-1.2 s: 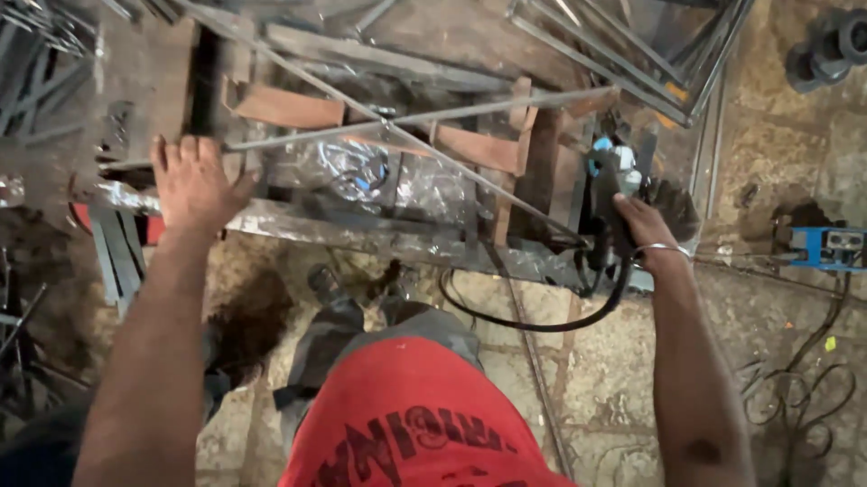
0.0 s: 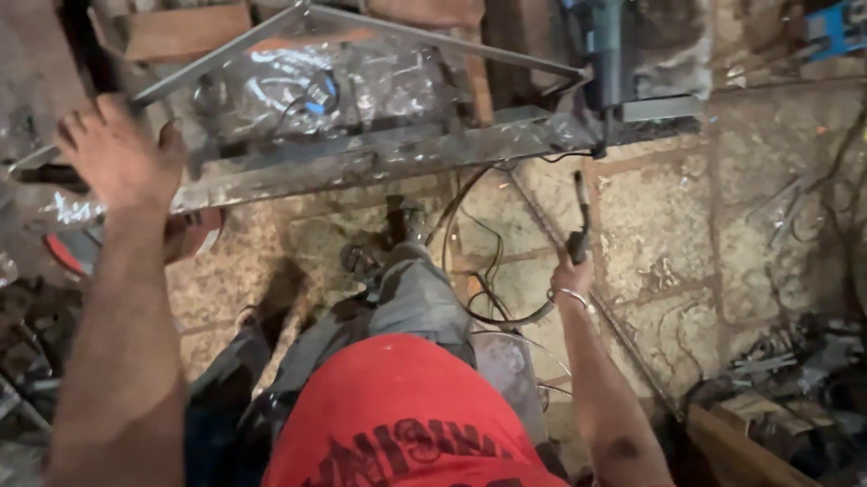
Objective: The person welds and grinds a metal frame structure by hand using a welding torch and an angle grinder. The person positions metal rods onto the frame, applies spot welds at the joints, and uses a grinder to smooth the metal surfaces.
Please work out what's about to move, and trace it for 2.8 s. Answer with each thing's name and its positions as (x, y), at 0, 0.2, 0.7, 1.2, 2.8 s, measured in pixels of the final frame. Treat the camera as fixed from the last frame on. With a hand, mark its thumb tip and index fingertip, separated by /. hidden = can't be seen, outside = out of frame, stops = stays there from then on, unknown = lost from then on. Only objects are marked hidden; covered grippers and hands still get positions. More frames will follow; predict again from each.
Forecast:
black welding torch with cable: (580, 233) (637, 224) (649, 59) outside outside
left hand: (167, 142)/(117, 119) (166, 139)/(120, 121) (167, 124)/(102, 103) (154, 125)/(75, 108) (187, 116)/(104, 77)
right hand: (557, 244)/(566, 254) (609, 233)/(604, 253) (639, 100)/(634, 113) (546, 3)/outside unknown

